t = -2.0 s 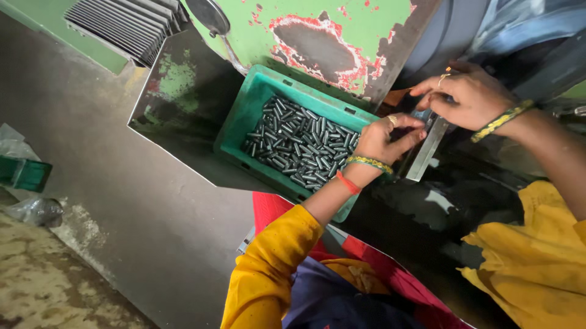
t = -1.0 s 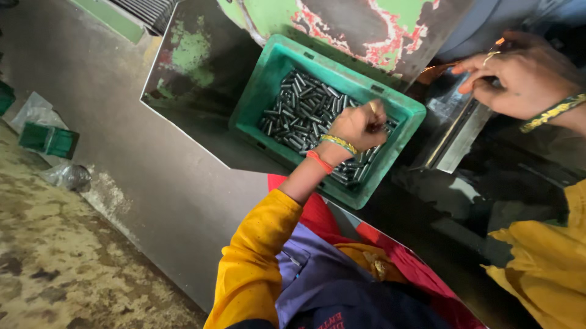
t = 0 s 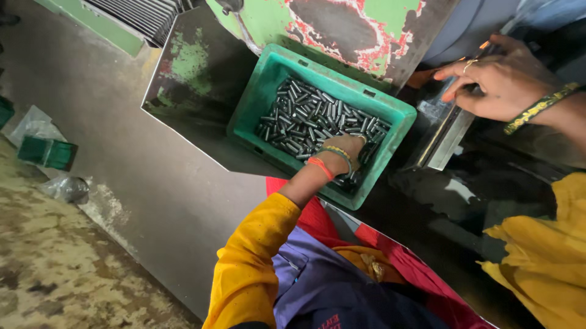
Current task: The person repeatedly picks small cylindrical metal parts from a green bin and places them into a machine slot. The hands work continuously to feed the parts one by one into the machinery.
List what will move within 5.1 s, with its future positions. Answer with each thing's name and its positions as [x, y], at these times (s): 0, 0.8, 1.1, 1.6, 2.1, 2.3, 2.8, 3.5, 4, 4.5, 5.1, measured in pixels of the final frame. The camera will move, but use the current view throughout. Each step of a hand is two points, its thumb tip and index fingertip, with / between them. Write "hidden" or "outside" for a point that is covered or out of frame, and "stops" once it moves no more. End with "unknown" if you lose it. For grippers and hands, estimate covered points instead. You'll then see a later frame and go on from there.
left hand: [356, 160]/[359, 148] [445, 125]/[444, 113] [436, 111]/[447, 97] [335, 132]/[335, 131] [393, 124]/[394, 120] [432, 130]/[441, 115] [408, 117]/[412, 109] [348, 139]/[348, 135] [449, 125]/[451, 112] [349, 158]/[348, 154] [340, 170]/[339, 158]
right hand: [460, 98]/[446, 93] [462, 80]/[443, 74] [455, 112]/[440, 79] [459, 101]/[440, 80] [466, 86]/[452, 75] [467, 88]/[452, 77] [452, 121]/[444, 98] [460, 111]/[449, 100] [458, 109]/[441, 94] [457, 118]/[439, 98] [471, 103]/[452, 90]

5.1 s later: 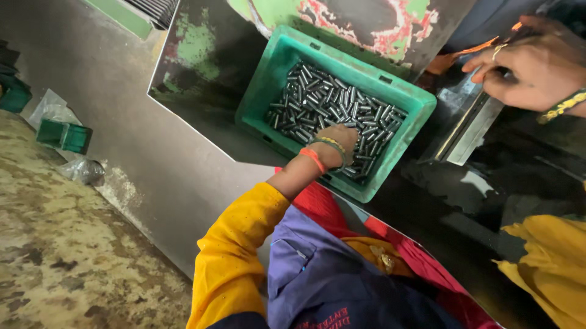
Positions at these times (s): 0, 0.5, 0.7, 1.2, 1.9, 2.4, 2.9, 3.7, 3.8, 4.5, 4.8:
small steel pin: hidden [457, 98] [483, 83] hidden hidden hidden hidden hidden hidden hidden hidden
small steel pin: hidden hidden hidden hidden hidden hidden hidden [432, 94] [465, 96] hidden hidden
left hand: [349, 155]/[349, 143] [446, 96]/[451, 84] [471, 102]/[478, 87] [352, 173]/[351, 151] [443, 110]/[454, 94] [468, 86]/[484, 72] [357, 148]/[336, 139] [430, 103]/[434, 86] [458, 103]/[460, 85] [392, 87]/[393, 80] [361, 116]/[366, 111]
right hand: [494, 83]/[474, 69] [489, 72]/[472, 64] [489, 68]/[470, 54] [474, 97]/[454, 61] [491, 76]/[474, 57] [483, 95]/[478, 62] [482, 86]/[474, 69] [491, 74]/[476, 59] [491, 72]/[475, 56] [481, 92]/[468, 84] [488, 86]/[469, 58]

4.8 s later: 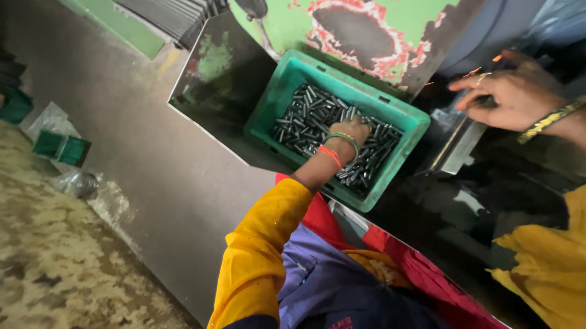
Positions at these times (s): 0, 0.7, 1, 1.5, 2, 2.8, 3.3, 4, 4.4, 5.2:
small steel pin: hidden hidden hidden hidden hidden hidden hidden [396, 133] [464, 125] hidden
left hand: [357, 136]/[362, 132] [364, 143]/[364, 128] [407, 126]/[407, 123] [457, 114]/[470, 104] [358, 149]/[359, 145] [453, 124]/[456, 116] [385, 132]/[384, 127] [388, 140]/[386, 132] [457, 133]/[456, 125] [373, 142]/[375, 140]
right hand: [471, 114]/[454, 90] [472, 104]/[459, 88] [474, 100]/[460, 85] [465, 121]/[456, 93] [472, 113]/[455, 88] [481, 94]/[463, 83] [470, 114]/[453, 95] [479, 103]/[463, 87] [476, 94]/[458, 83] [468, 111]/[453, 95]

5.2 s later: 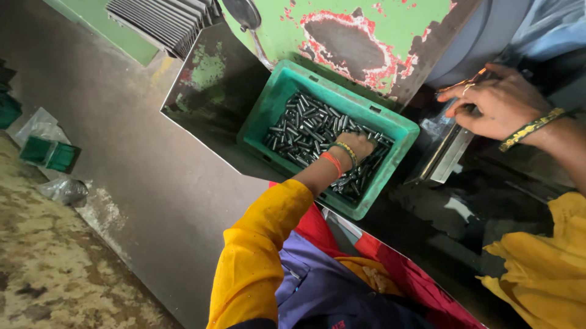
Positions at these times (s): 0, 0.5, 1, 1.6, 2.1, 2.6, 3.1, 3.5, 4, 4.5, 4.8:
left hand: [365, 146]/[367, 144] [438, 140]/[436, 131] [436, 120]/[451, 107] [363, 164]/[366, 157] [447, 137]/[443, 125] [400, 133]/[403, 122] [341, 167]/[343, 163] [387, 143]/[388, 131] [446, 129]/[458, 119] [346, 182]/[351, 172] [357, 177]/[361, 165]
right hand: [457, 115]/[442, 100] [470, 94]/[452, 89] [451, 124]/[441, 100] [465, 111]/[445, 93] [468, 95]/[450, 90] [457, 118]/[444, 103] [462, 114]/[442, 97] [467, 106]/[456, 98] [458, 112]/[447, 93] [464, 119]/[446, 95] [464, 115]/[450, 98]

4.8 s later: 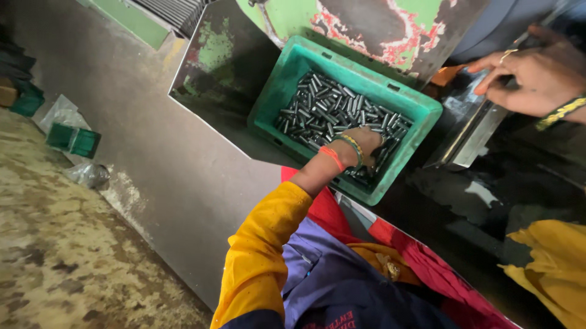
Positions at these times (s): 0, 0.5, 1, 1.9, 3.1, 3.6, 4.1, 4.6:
small steel pin: hidden hidden hidden hidden hidden [472, 113] [492, 100] hidden
left hand: [372, 162]/[376, 149] [479, 115]/[473, 107] [429, 114]/[433, 100] [409, 131]/[409, 120] [361, 182]/[369, 172] [458, 121]/[458, 111] [481, 107]/[486, 95] [383, 97]/[388, 88]
right hand: [491, 95]/[476, 76] [497, 81]/[477, 68] [480, 109]/[466, 89] [502, 75]/[482, 66] [493, 99]/[480, 78] [498, 79]/[484, 68] [504, 61]/[486, 59] [487, 97]/[472, 77]

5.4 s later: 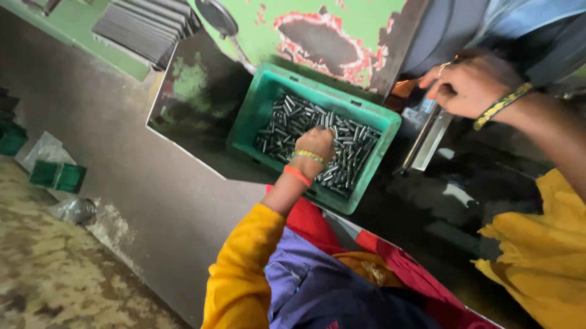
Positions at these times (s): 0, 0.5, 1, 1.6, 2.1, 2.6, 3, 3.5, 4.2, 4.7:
left hand: [334, 143]/[334, 139] [422, 116]/[430, 106] [327, 150]/[328, 148] [363, 139]/[361, 131] [417, 113]/[426, 104] [333, 170]/[335, 158] [331, 152]/[332, 153] [421, 134]/[420, 124] [348, 143]/[347, 141] [369, 137]/[367, 126]
right hand: [440, 88]/[425, 83] [429, 97]/[414, 85] [428, 110]/[422, 105] [437, 103]/[422, 94] [435, 113]/[418, 96] [438, 120]/[419, 105] [434, 113]/[428, 104] [433, 96]/[417, 87] [435, 114]/[424, 102] [436, 105]/[422, 93]

